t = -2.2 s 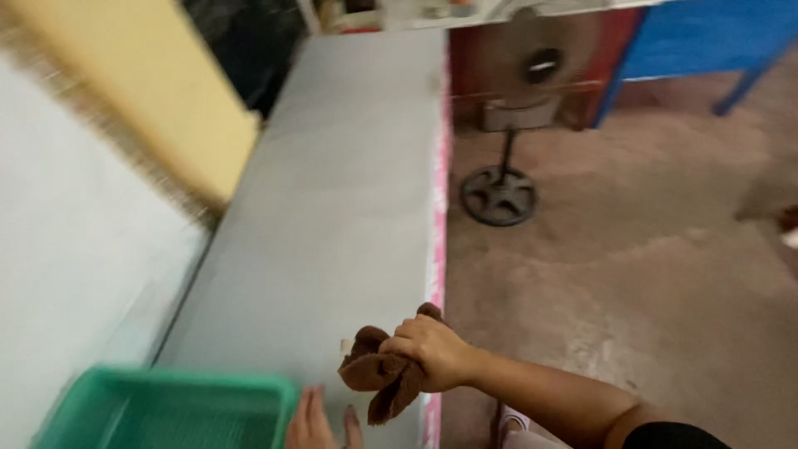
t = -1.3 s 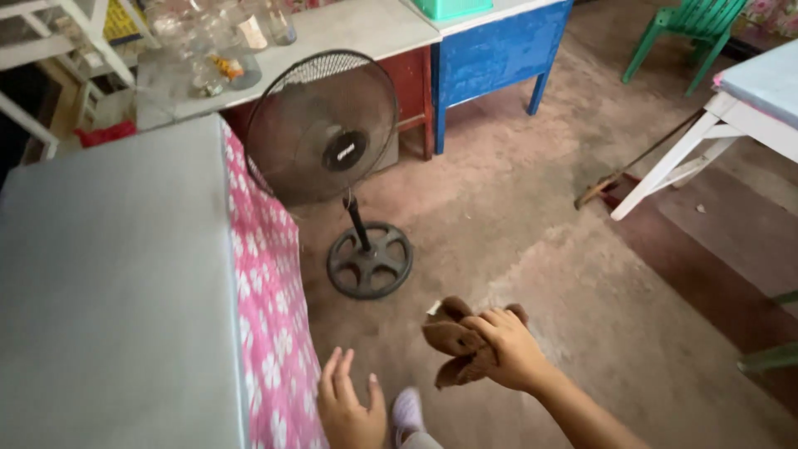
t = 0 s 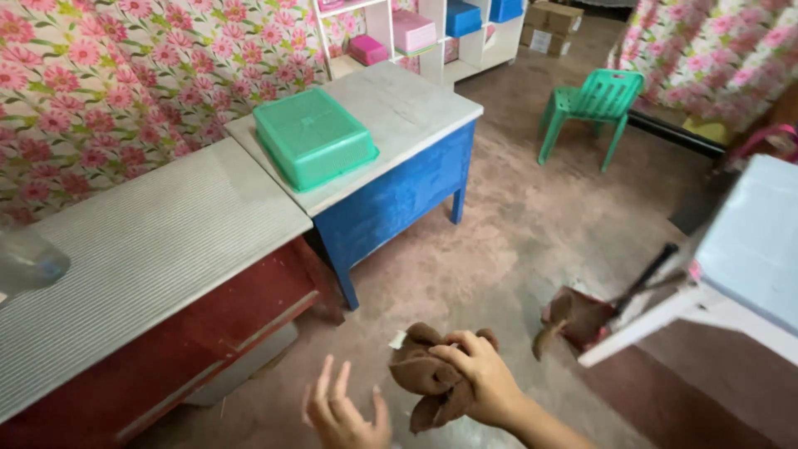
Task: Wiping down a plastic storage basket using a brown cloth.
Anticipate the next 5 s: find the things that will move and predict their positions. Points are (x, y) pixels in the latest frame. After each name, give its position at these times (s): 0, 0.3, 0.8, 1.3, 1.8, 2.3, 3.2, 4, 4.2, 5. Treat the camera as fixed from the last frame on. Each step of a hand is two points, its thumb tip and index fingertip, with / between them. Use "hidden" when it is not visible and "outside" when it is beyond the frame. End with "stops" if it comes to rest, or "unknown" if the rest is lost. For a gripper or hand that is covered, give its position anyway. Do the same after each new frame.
brown cloth: (431, 374) (513, 363) (621, 389) (637, 387) (660, 406) (716, 406) outside outside (796, 441) outside
green plastic basket: (314, 135) (314, 135) (314, 135) (314, 135) (582, 358) (593, 338) outside outside outside outside
left hand: (376, 390)/(347, 369) (445, 374)/(425, 343) (581, 389)/(583, 348) (580, 397)/(587, 356) (540, 339)/(515, 306) (583, 301)/(545, 273) (765, 392)/outside (689, 374)/(692, 363) (685, 372)/(694, 367) (691, 380)/(690, 368)
right hand: (443, 387)/(433, 352) (524, 377)/(513, 341) (628, 404)/(625, 366) (644, 412)/(651, 367) (663, 419)/(678, 384) (708, 406)/(692, 384) outside outside outside outside

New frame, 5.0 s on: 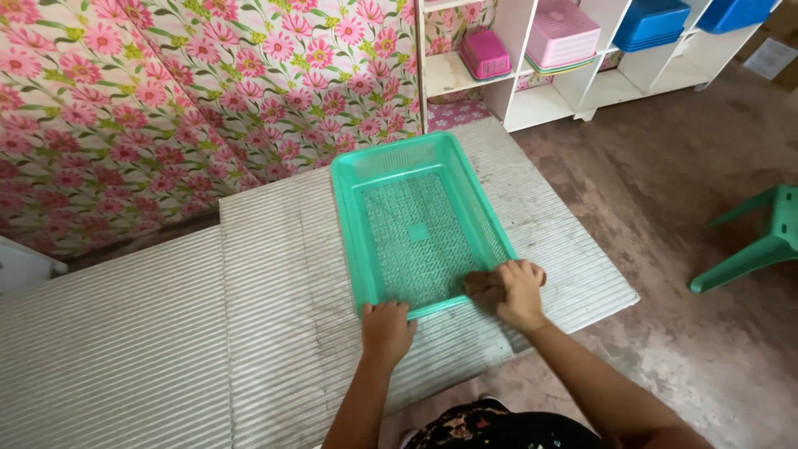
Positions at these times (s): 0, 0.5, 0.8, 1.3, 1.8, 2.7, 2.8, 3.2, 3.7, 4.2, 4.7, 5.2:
brown cloth: (491, 287) (450, 328) (451, 299) (397, 333) (440, 281) (420, 321) (422, 326) (436, 300) (416, 325) (419, 322) (438, 316) (433, 323)
green plastic basket: (418, 227) (401, 240) (394, 241) (382, 265) (381, 263) (347, 264) (347, 264) (335, 278) (351, 265) (354, 266) (357, 267) (362, 251)
left hand: (413, 323)/(405, 316) (448, 347)/(431, 326) (435, 349)/(411, 341) (386, 365)/(380, 361) (390, 354)/(385, 356) (408, 324)/(401, 326) (414, 326)/(412, 324) (430, 338)/(411, 324) (374, 375)/(366, 350) (378, 380)/(368, 366) (406, 345)/(404, 347) (353, 352)/(358, 343)
right hand: (500, 303)/(495, 275) (460, 340)/(450, 321) (481, 293)/(458, 283) (410, 341)/(398, 320) (462, 273)/(463, 275) (430, 324)/(431, 329) (426, 341)/(422, 320) (438, 287)/(434, 286) (422, 306)/(424, 306) (416, 318)/(416, 314) (412, 334)/(402, 321) (441, 329)/(435, 316)

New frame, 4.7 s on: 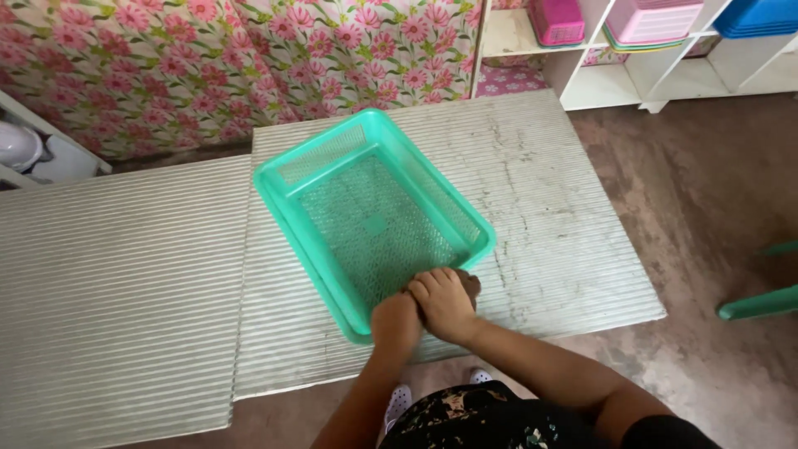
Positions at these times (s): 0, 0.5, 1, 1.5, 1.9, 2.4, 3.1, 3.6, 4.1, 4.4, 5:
brown cloth: (449, 289) (443, 295) (428, 261) (423, 290) (462, 235) (427, 298) (446, 260) (451, 272) (415, 301) (417, 305) (426, 296)
green plastic basket: (375, 224) (384, 210) (366, 223) (374, 228) (383, 220) (385, 228) (362, 235) (342, 247) (368, 215) (378, 214) (376, 217)
left hand: (410, 311)/(408, 312) (358, 307)/(364, 299) (417, 338)/(402, 318) (437, 322)/(417, 323) (441, 329)/(423, 335) (401, 338)/(390, 332) (360, 317)/(363, 302) (409, 316)/(405, 296) (364, 294)/(374, 286) (397, 334)/(394, 305) (437, 331)/(401, 312)
right hand: (418, 301)/(411, 287) (449, 302)/(446, 288) (435, 244)/(428, 249) (436, 275)/(427, 267) (470, 236)/(460, 226) (406, 325)/(395, 307) (435, 263)/(445, 259) (454, 272)/(449, 269) (418, 304)/(417, 301) (422, 304)/(418, 303) (423, 322)/(419, 298)

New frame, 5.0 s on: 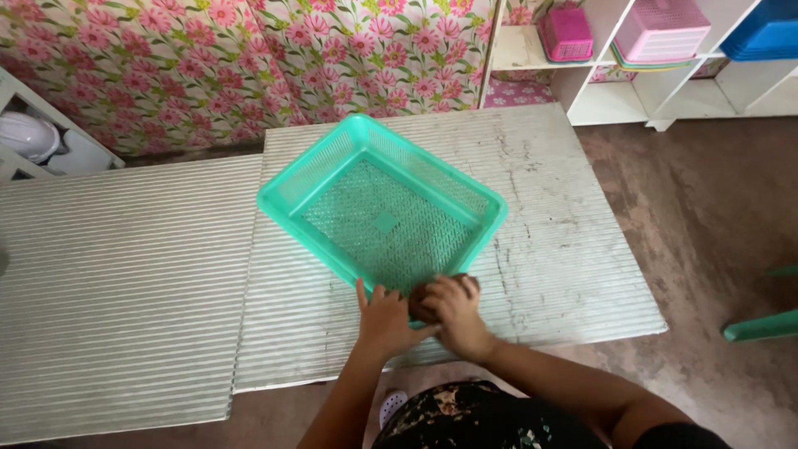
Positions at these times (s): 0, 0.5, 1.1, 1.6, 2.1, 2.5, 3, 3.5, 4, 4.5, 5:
brown cloth: (430, 298) (470, 233) (401, 309) (415, 260) (424, 287) (422, 246) (384, 300) (423, 288) (454, 238) (456, 250) (447, 163)
green plastic basket: (383, 218) (377, 221) (347, 231) (345, 234) (352, 232) (351, 231) (370, 228) (405, 240) (403, 226) (410, 230) (410, 207)
left hand: (440, 331)/(405, 313) (429, 330)/(403, 320) (394, 336)/(389, 313) (422, 325)/(387, 322) (417, 333)/(385, 325) (382, 326)/(385, 317) (371, 347)/(367, 333) (352, 325)/(363, 319) (380, 311)/(372, 300) (398, 305)/(364, 301) (399, 288)/(371, 281)
right hand: (426, 323)/(423, 299) (489, 232)/(478, 220) (415, 320)/(399, 310) (431, 250)/(416, 236) (427, 266)/(422, 268) (431, 253)/(425, 223) (403, 307)/(403, 289) (445, 287)/(424, 256) (472, 252)/(467, 224) (478, 280)/(471, 242) (454, 182)/(449, 152)

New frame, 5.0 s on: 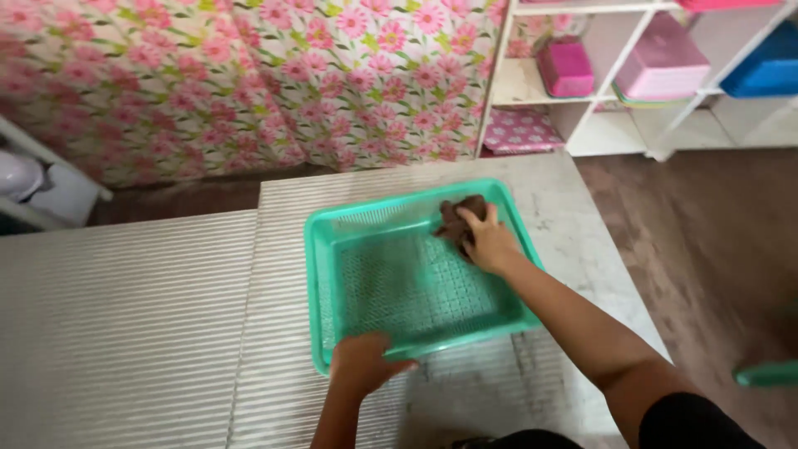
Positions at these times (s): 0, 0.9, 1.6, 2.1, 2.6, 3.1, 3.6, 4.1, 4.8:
brown cloth: (459, 222) (437, 271) (456, 301) (358, 259) (377, 296) (366, 321) (338, 257) (345, 325) (362, 336)
green plastic basket: (421, 274) (413, 273) (414, 273) (419, 272) (414, 270) (412, 269) (420, 268) (414, 261) (398, 261)
left hand: (411, 368)/(380, 357) (413, 370)/(374, 370) (414, 366)/(376, 375) (413, 363)/(375, 370) (407, 364)/(375, 368) (407, 363)/(383, 352) (405, 361)/(378, 367) (398, 353)/(380, 355) (411, 366)/(398, 349)
right hand: (467, 242)/(461, 211) (443, 285)/(428, 271) (469, 320)/(460, 315) (362, 271)/(351, 267) (383, 304)/(374, 306) (375, 339)/(373, 333) (339, 266)/(328, 254) (353, 335)/(346, 334) (386, 341)/(384, 339)

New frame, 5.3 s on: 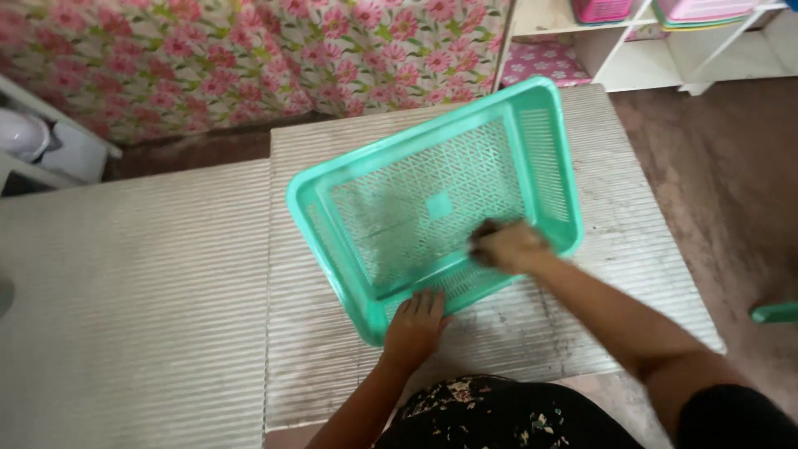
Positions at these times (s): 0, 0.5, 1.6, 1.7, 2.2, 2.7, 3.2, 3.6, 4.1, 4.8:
brown cloth: (490, 241) (446, 251) (519, 230) (465, 243) (525, 230) (526, 234) (483, 288) (492, 216) (509, 221) (425, 246)
green plastic basket: (436, 210) (436, 198) (446, 199) (437, 203) (431, 206) (436, 212) (439, 220) (433, 210) (460, 155) (469, 155)
left hand: (454, 317)/(440, 291) (436, 307)/(435, 290) (420, 307)/(435, 277) (428, 305)/(433, 272) (429, 297)/(429, 274) (455, 313)/(454, 275) (386, 279)/(393, 272) (456, 290)/(456, 269) (437, 249)/(425, 255) (433, 283)/(433, 283)
right hand: (480, 260)/(476, 250) (423, 256)/(441, 252) (517, 243)/(521, 242) (460, 265)/(467, 258) (519, 237)/(521, 235) (539, 243)/(540, 230) (477, 295)/(473, 281) (489, 233)/(494, 205) (509, 217)/(517, 198) (439, 275)/(420, 253)

